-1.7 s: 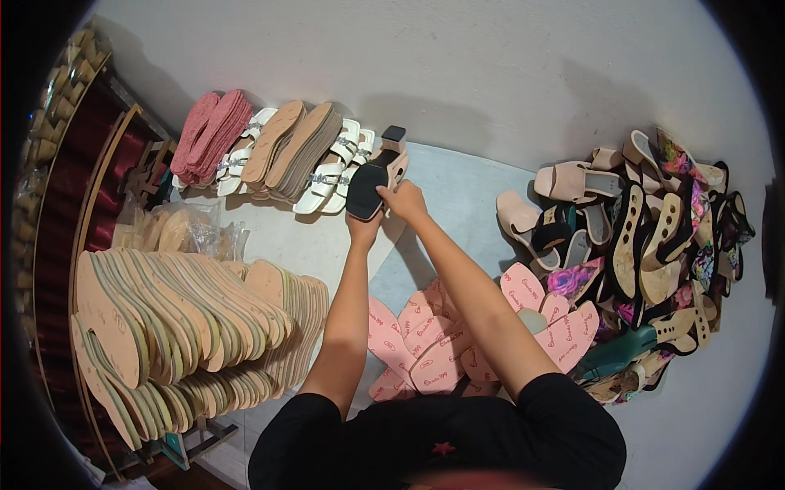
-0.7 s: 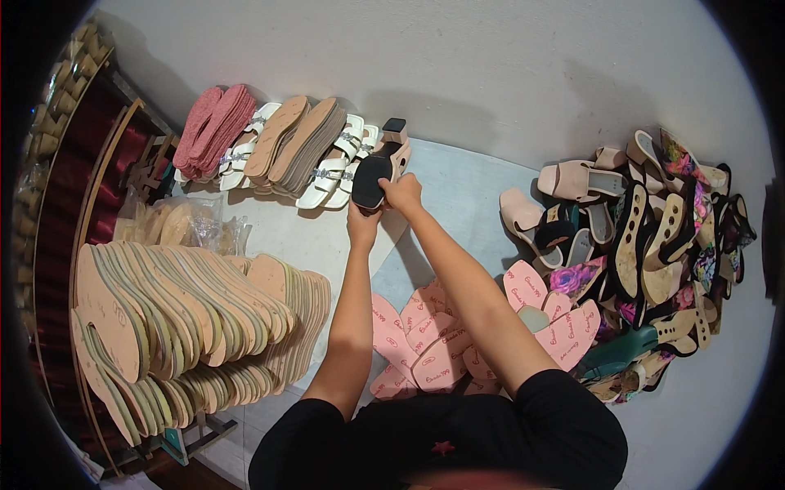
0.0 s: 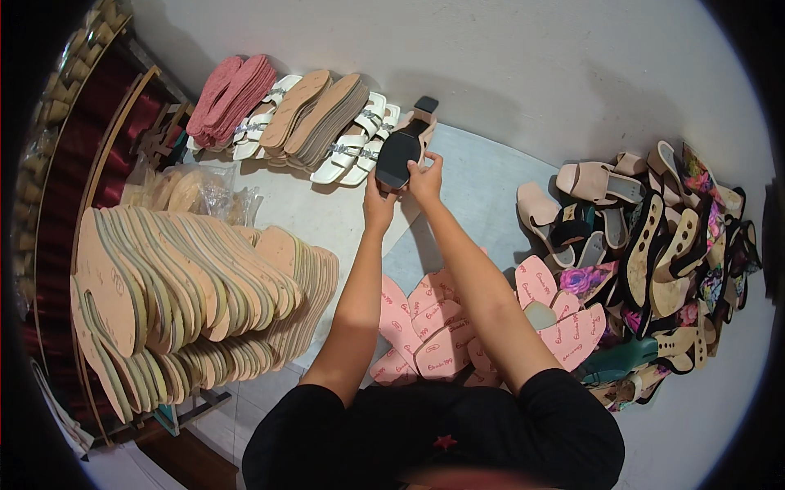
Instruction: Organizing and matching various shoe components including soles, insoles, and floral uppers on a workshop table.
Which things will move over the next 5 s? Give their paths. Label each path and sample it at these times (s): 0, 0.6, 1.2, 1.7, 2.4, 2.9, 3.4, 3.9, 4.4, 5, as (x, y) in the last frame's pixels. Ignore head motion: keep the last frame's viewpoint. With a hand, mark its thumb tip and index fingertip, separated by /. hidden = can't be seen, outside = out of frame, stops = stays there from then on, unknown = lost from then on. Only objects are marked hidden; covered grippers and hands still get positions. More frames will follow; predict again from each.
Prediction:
beige block-heel sandal with grey footbed: (540, 217) (540, 217) (540, 217) (540, 217) (540, 217) (540, 217) (540, 217) (540, 217) (541, 219) (486, 170)
black-trimmed wedge sandal: (574, 229) (574, 229) (574, 229) (574, 229) (565, 218) (658, 316) (683, 358) (683, 350) (682, 343) (682, 343)
left hand: (397, 189)/(378, 167) (384, 343)/(381, 325) (286, 366)/(281, 370) (380, 369)/(389, 366) (461, 363)/(476, 332) (474, 332)/(477, 313) (491, 324)/(494, 308) (507, 298)/(508, 284) (520, 231)/(516, 226) (482, 185)/(481, 184)
right hand: (409, 161)/(424, 153) (365, 236)/(373, 221) (334, 320)/(344, 303) (451, 352)/(461, 342) (538, 224)/(575, 196) (641, 340)/(670, 342) (667, 365)/(678, 383) (662, 349)/(669, 352) (538, 240)/(556, 219) (503, 210)/(514, 182)

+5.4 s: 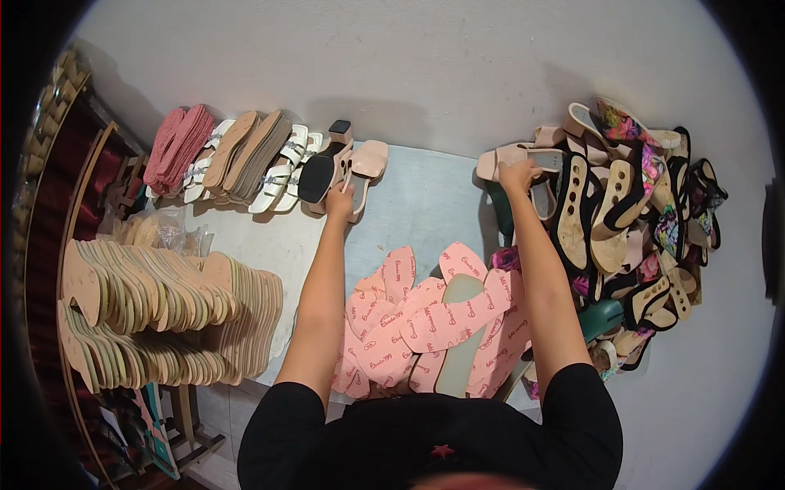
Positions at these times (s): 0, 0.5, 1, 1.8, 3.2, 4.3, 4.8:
beige block-heel sandal with black sole: (518, 163) (520, 164) (416, 173) (363, 162) (365, 168) (387, 188) (359, 162)
left hand: (350, 186)/(347, 184) (361, 204)/(336, 193) (397, 179)/(391, 167) (352, 195)/(373, 175) (363, 213)/(345, 204) (363, 207)/(334, 177) (368, 187)/(337, 188)
right hand: (500, 164)/(527, 162) (520, 150)/(531, 158) (423, 178)/(431, 177) (409, 179)/(412, 183) (366, 183)/(383, 175) (423, 149)/(414, 150) (396, 153)/(392, 158)

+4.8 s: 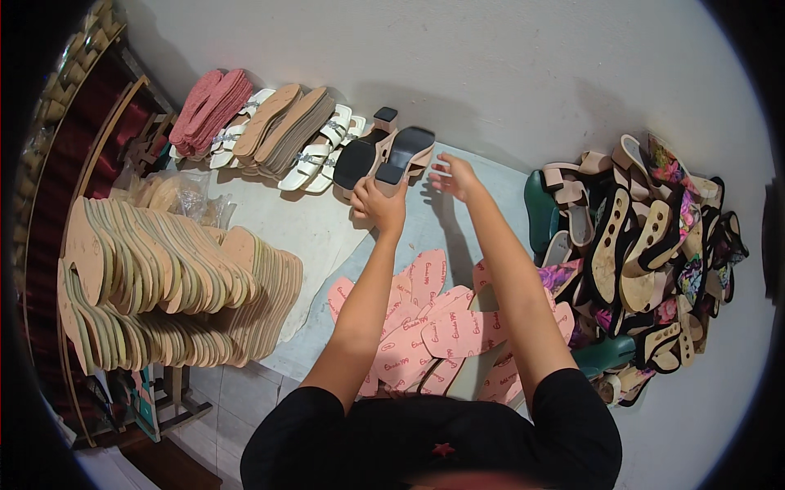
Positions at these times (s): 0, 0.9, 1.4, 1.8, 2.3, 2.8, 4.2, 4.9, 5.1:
turquoise patterned wedge sandal with black trim: (610, 241) (610, 241) (610, 241) (610, 241) (610, 241) (620, 241) (635, 366) (615, 368) (613, 374)
left hand: (407, 182)/(374, 178) (400, 204)/(378, 189) (392, 191)/(382, 187) (400, 208)/(377, 200) (477, 256)/(473, 247) (487, 270)/(485, 259) (563, 273)/(557, 257) (594, 236)/(591, 217) (639, 180)/(642, 148)
right hand: (440, 152)/(435, 157) (400, 185)/(408, 175) (399, 200)/(416, 170) (513, 204)/(534, 183) (594, 228)/(615, 215) (589, 236)/(622, 220) (641, 353)/(637, 342) (613, 339)/(647, 351) (634, 322)/(662, 328)

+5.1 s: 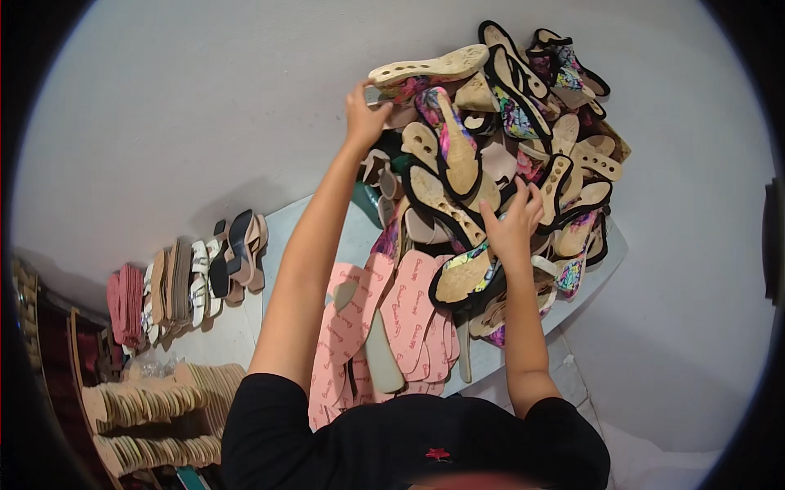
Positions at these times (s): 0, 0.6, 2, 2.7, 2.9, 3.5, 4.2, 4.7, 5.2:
pink floral wedge sandal with white trim: (426, 72) (369, 43) (432, 263) stops
beige block-heel sandal with black sole: (498, 163) (498, 163) (504, 156) (533, 127) (529, 137) (549, 148) (430, 163) (325, 201) (292, 218)
beige block-heel sandal with grey footbed: (388, 91) (388, 91) (388, 91) (388, 91) (403, 89) (355, 96) (268, 250) (272, 240) (231, 249)
left hand: (390, 106)/(370, 84) (356, 71)/(342, 62) (390, 217)/(377, 200) (390, 176)/(384, 162) (374, 125)/(364, 101) (335, 132)/(317, 123) (287, 262)/(277, 263) (297, 261)/(284, 252) (284, 276)/(274, 254)
right hand: (483, 205)/(521, 181) (493, 210)/(506, 196) (501, 146)/(511, 154) (570, 81)/(559, 94) (567, 91)/(555, 103) (592, 89)/(576, 93) (443, 83)/(436, 102) (319, 140)/(320, 159) (295, 165)/(287, 177)

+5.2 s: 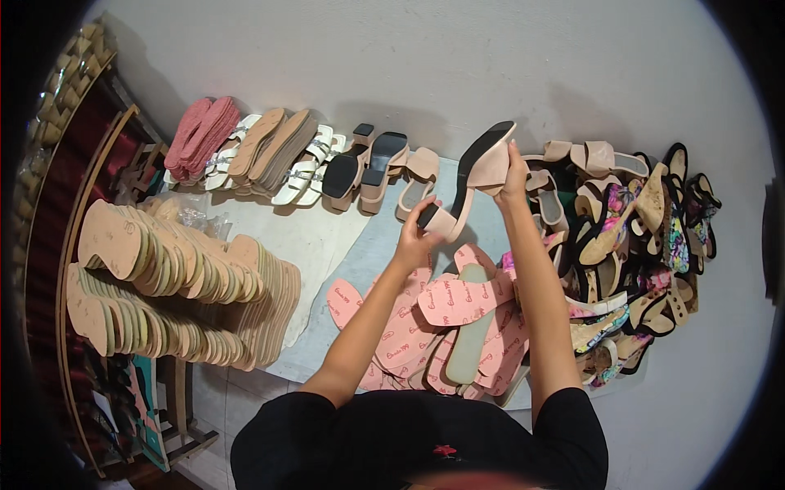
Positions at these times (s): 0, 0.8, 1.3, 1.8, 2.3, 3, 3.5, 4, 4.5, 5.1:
beige block-heel sandal with grey footbed: hidden hidden hidden hidden hidden hidden hidden hidden (399, 224) (379, 217)
beige block-heel sandal with black sole: (381, 163) (381, 163) (381, 163) (381, 163) (381, 163) (381, 163) (381, 163) (388, 162) (392, 178) (480, 175)
beige block-heel sandal with black sole: (471, 180) (436, 229) (435, 194) (477, 182) (506, 186) (491, 183) (477, 186) (472, 216) (462, 222) (462, 222)
beige block-heel sandal with grey footbed: (417, 181) (417, 181) (417, 181) (420, 181) (434, 213) (428, 198) (418, 189) stops
left hand: (433, 225)/(430, 198) (388, 202)/(394, 172) (398, 204)/(397, 194) (417, 213)/(406, 187) (422, 174)/(430, 164) (413, 197)/(409, 189) (395, 211)/(375, 193) (387, 204)/(363, 193) (410, 225)/(382, 210) (422, 241)/(394, 229)
right hand: (508, 141)/(491, 144) (449, 237)/(431, 217) (447, 184)/(443, 188) (495, 172)/(488, 173) (524, 179)/(519, 179) (503, 177)/(497, 167) (489, 181)/(486, 171) (475, 206)/(479, 204) (389, 214)/(409, 191) (519, 170)/(525, 158)

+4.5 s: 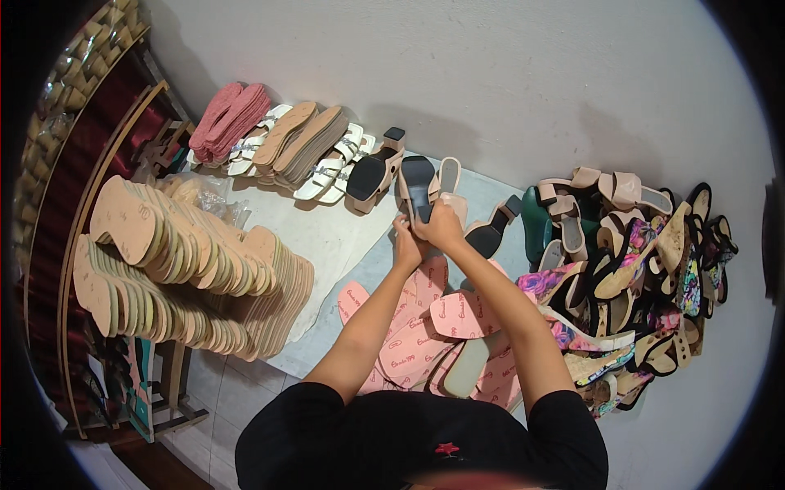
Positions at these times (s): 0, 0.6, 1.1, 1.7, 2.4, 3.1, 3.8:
beige block-heel sandal with grey footbed: (420, 233) (401, 224) (420, 201) (428, 190) (410, 200) (407, 184) (411, 183)
beige block-heel sandal with black sole: (418, 186) (507, 200) (516, 216) (528, 223) (521, 214) (499, 211) (458, 188)
left hand: (430, 235)/(404, 216) (441, 253)/(414, 237) (460, 225)/(417, 196) (424, 204)/(419, 170) (410, 224)/(396, 200) (411, 190)/(403, 173) (414, 216)/(407, 180)
right hand: (411, 222)/(434, 201) (547, 194)/(553, 182) (557, 212)/(564, 199) (565, 229)/(572, 217) (552, 219)/(561, 214) (533, 216)/(543, 205) (501, 199)/(491, 174)

